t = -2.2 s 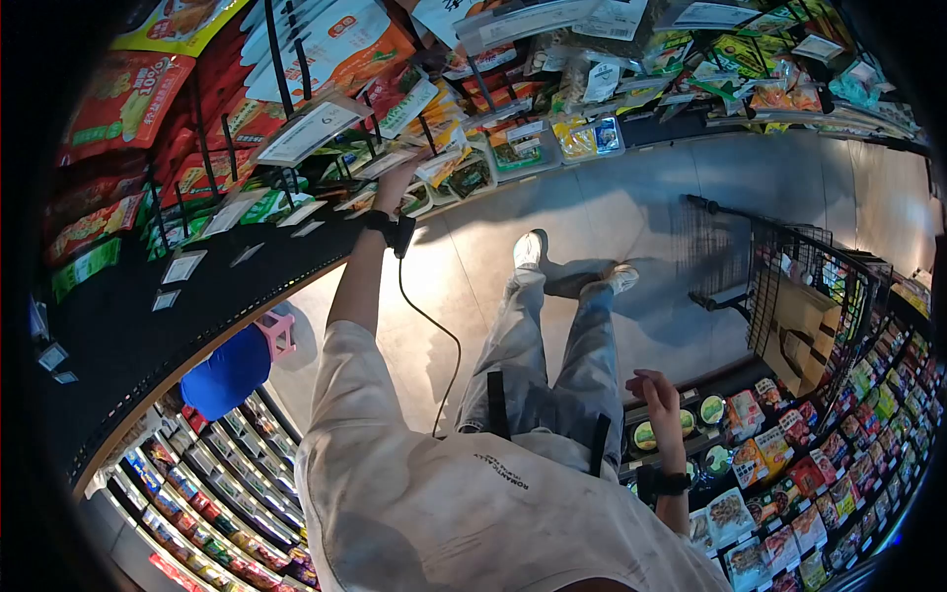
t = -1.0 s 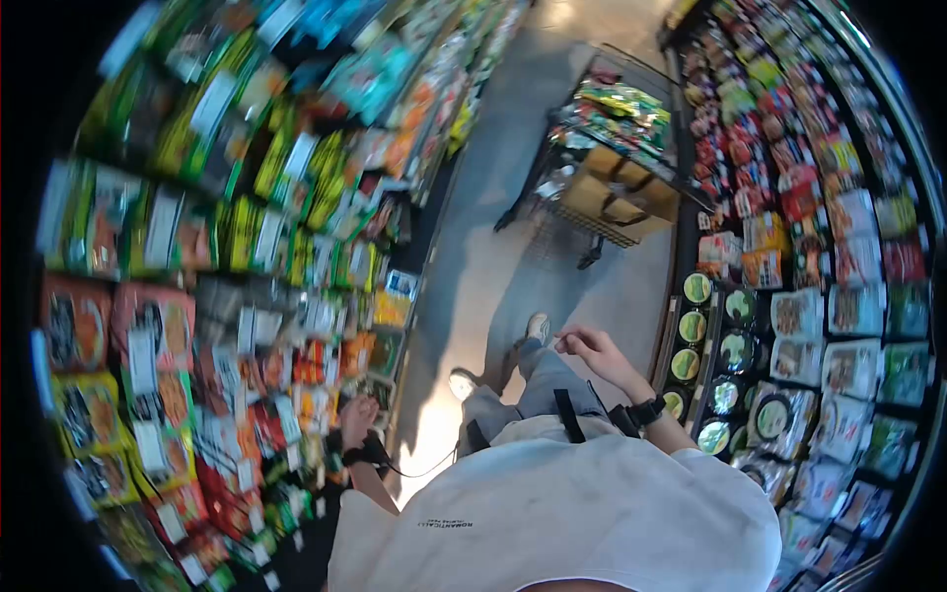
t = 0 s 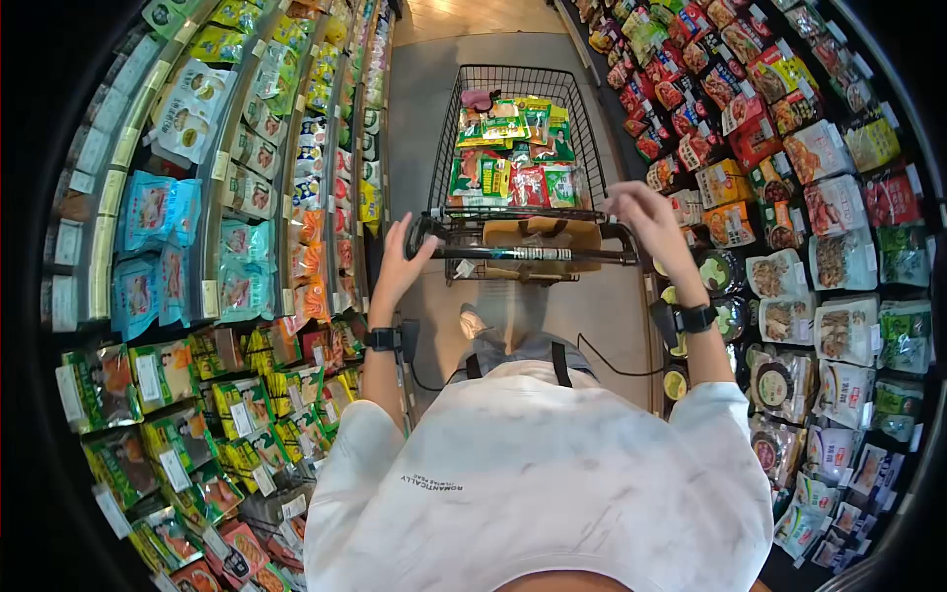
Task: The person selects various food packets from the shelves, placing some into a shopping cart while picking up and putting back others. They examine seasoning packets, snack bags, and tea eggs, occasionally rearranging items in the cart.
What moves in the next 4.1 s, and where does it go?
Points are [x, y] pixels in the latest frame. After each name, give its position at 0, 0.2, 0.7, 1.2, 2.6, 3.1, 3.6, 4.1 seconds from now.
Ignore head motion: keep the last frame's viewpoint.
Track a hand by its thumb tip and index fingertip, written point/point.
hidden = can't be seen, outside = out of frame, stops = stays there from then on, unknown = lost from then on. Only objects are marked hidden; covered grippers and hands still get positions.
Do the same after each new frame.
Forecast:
green and white seasoning packet with yellow top: hidden hidden hidden [525, 154] [341, 269] [333, 403] [363, 400] [325, 469]
left hand: [430, 243]/[408, 216] [438, 232]/[421, 216] [424, 229]/[423, 212] [425, 220]/[424, 206] [369, 308]/[360, 291] [357, 449]/[352, 428] [368, 424]/[374, 422] [318, 475]/[319, 469]
right hand: [624, 197]/[611, 195] [617, 115]/[604, 114] [519, 126]/[522, 125] [516, 166]/[514, 156] [417, 239]/[405, 226] [358, 392]/[352, 388] [379, 383]/[380, 380] [375, 335]/[379, 341]

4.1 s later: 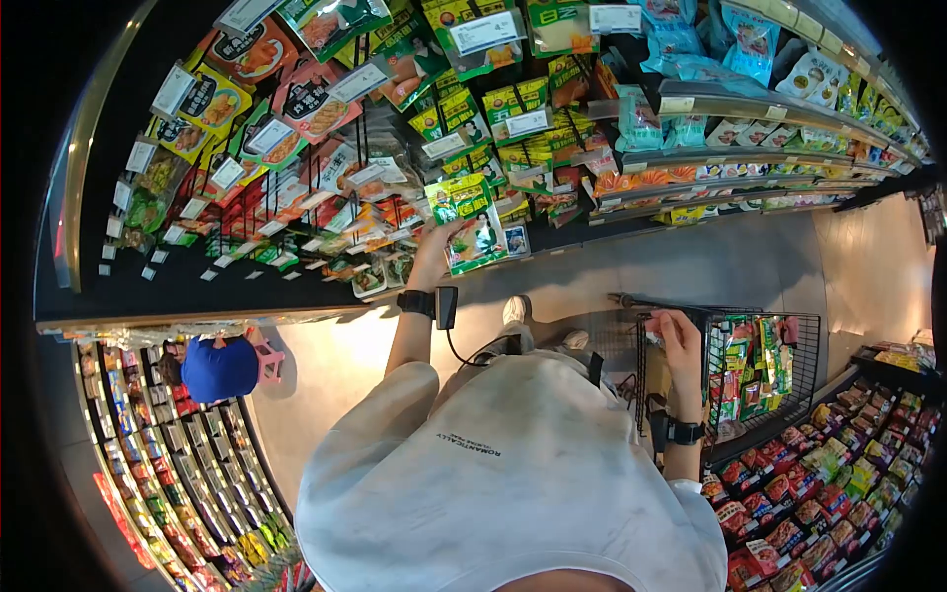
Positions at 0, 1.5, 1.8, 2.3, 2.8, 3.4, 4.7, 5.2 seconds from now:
green and white seasoning packet with yellow top: [466, 223] [452, 150] [451, 148] [431, 136] hidden hidden hidden hidden
red seasoning packet: [725, 388] [725, 388] [725, 388] [725, 388] [725, 388] [725, 388] [639, 418] [423, 433]
left hand: [460, 216]/[463, 214] [445, 140]/[450, 144] [442, 129]/[443, 136] [442, 158]/[431, 154] [518, 217]/[490, 207] [535, 237]/[510, 224] [584, 332]/[597, 320] [415, 429]/[429, 418]
right hand: [665, 316]/[654, 315] [577, 305]/[569, 307] [582, 310]/[574, 312] [759, 403]/[749, 397] [791, 367]/[785, 369] [739, 358]/[737, 365] [690, 429]/[679, 435] [450, 407]/[461, 419]

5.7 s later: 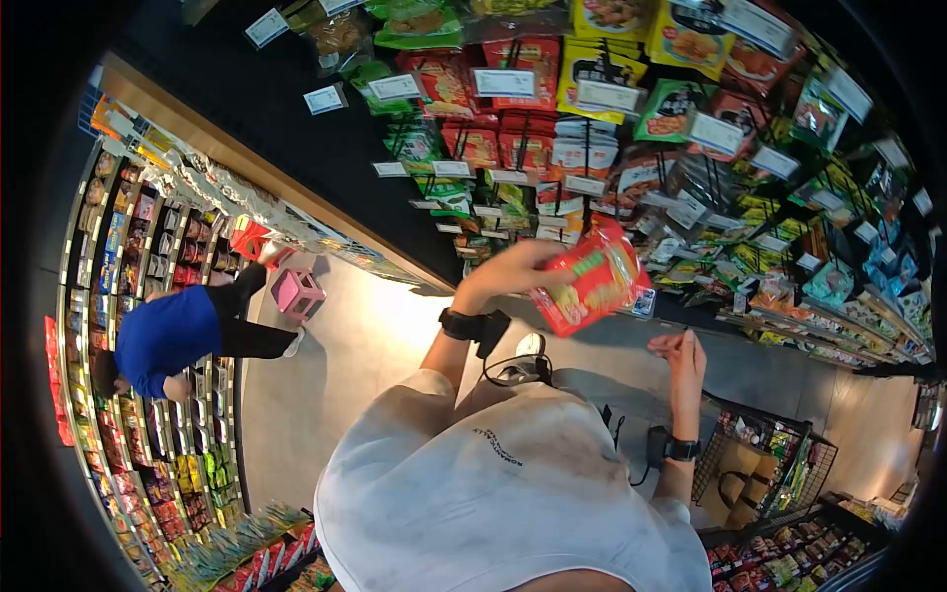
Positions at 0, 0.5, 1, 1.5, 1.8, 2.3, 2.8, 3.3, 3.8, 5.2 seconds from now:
red seasoning packet: [589, 280] [520, 124] [513, 104] [514, 89] [502, 82] [606, 122] hidden hidden hidden hidden
green and yellow five-spice packet: hidden hidden hidden hidden hidden hidden [779, 488] [795, 454] [826, 467] [819, 294]
left hand: [569, 282]/[573, 270] [517, 119]/[521, 113] [503, 101]/[507, 94] [495, 97]/[475, 82] [509, 100]/[501, 91] [596, 189]/[575, 177] [789, 310]/[778, 295] [801, 339]/[803, 325] [780, 323]/[778, 312] [785, 275]/[776, 273]
right hand: [690, 332]/[672, 348] [691, 320]/[674, 331] [693, 324]/[674, 331] [688, 334]/[672, 338] [733, 372]/[712, 371] [841, 493]/[836, 489] [774, 461]/[771, 463] [792, 454]/[786, 458] [835, 475]/[830, 477] [815, 438]/[804, 438]

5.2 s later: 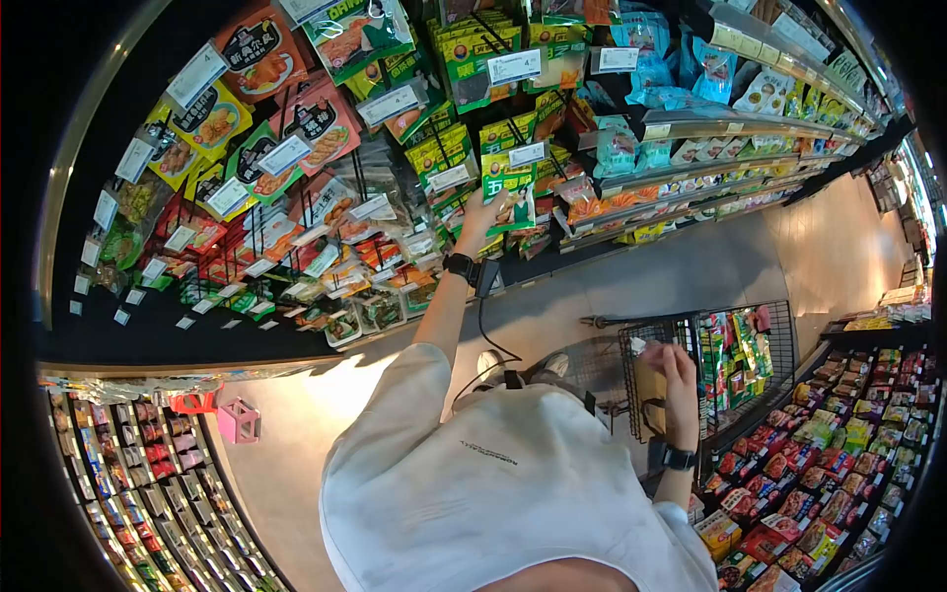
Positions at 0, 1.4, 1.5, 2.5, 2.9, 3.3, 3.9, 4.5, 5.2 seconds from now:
green and yellow five-spice packet: [509, 191] [518, 162] [526, 169] [526, 169] [526, 169] [526, 169] [526, 169] [526, 169] hidden
green and yellow pepper powder packet: hidden hidden hidden [736, 379] [722, 363] [725, 363] [764, 330] [671, 332] [562, 235]
left hand: [507, 189]/[505, 193] [500, 167]/[473, 159] [504, 168]/[477, 160] [536, 260]/[522, 252] [523, 269]/[510, 262] [531, 268]/[522, 261] [731, 310]/[727, 279] [664, 328]/[661, 320] [542, 236]/[545, 228]
right hand: [669, 348]/[654, 355] [705, 414]/[691, 412] [718, 420]/[706, 418] [718, 367]/[720, 373] [715, 361]/[721, 364] [711, 364]/[711, 366] [775, 344]/[781, 331] [705, 340]/[709, 340] [668, 289]/[659, 289]

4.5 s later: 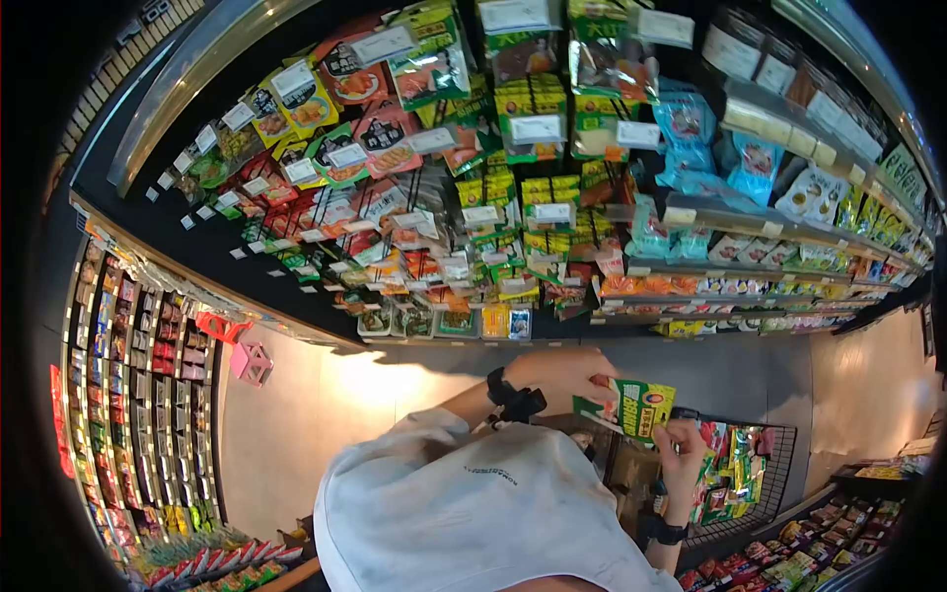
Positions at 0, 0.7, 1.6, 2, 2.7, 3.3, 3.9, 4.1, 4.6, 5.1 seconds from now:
green and yellow pepper powder packet: [624, 408] [545, 287] [421, 118] [407, 84] [408, 87] [419, 89] [421, 83] [420, 86] [418, 86] [427, 72]
left hand: [613, 400]/[618, 393] [522, 280]/[531, 275] [388, 108]/[387, 94] [379, 68]/[380, 57] [378, 68]/[375, 57] [389, 66]/[388, 56] [387, 63]/[387, 48] [386, 64]/[386, 50] [388, 60]/[387, 45] [384, 35]/[393, 40]
right hand: [660, 430]/[666, 431] [625, 362]/[620, 361] [653, 373]/[637, 378] [667, 385]/[652, 388] [660, 364]/[646, 371] [631, 358]/[620, 362] [615, 359]/[603, 365] [612, 360]/[599, 367] [615, 365]/[603, 369] [629, 369]/[613, 375]

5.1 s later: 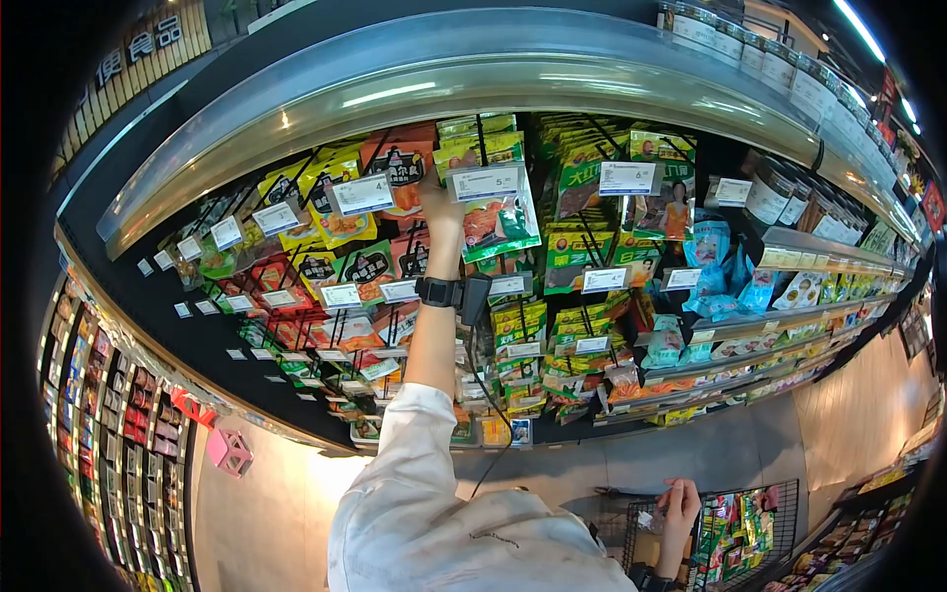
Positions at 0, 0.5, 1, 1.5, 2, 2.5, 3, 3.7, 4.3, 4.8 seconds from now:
green and yellow pepper powder packet: [494, 204] [489, 208] [510, 217] stops
green and yellow packet of brown spice: hidden hidden [737, 559] [737, 559] [733, 555] [735, 549] [780, 524] [716, 455] [718, 466] [673, 446]
left hand: [461, 156]/[465, 162] [468, 176]/[448, 165] [509, 286]/[493, 272] [682, 359]/[673, 341] [837, 520]/[840, 514] [837, 517]/[844, 514] [762, 475]/[769, 465] [695, 450]/[695, 442] [703, 476]/[728, 423] [661, 430]/[657, 418]
right hand: [682, 480]/[667, 486] [682, 478]/[668, 486] [733, 528]/[721, 527] [814, 526]/[807, 529] [715, 551]/[719, 544] [726, 554]/[729, 552] [796, 518]/[799, 513] [755, 473]/[745, 461] [724, 487]/[725, 481] [712, 458]/[705, 455]

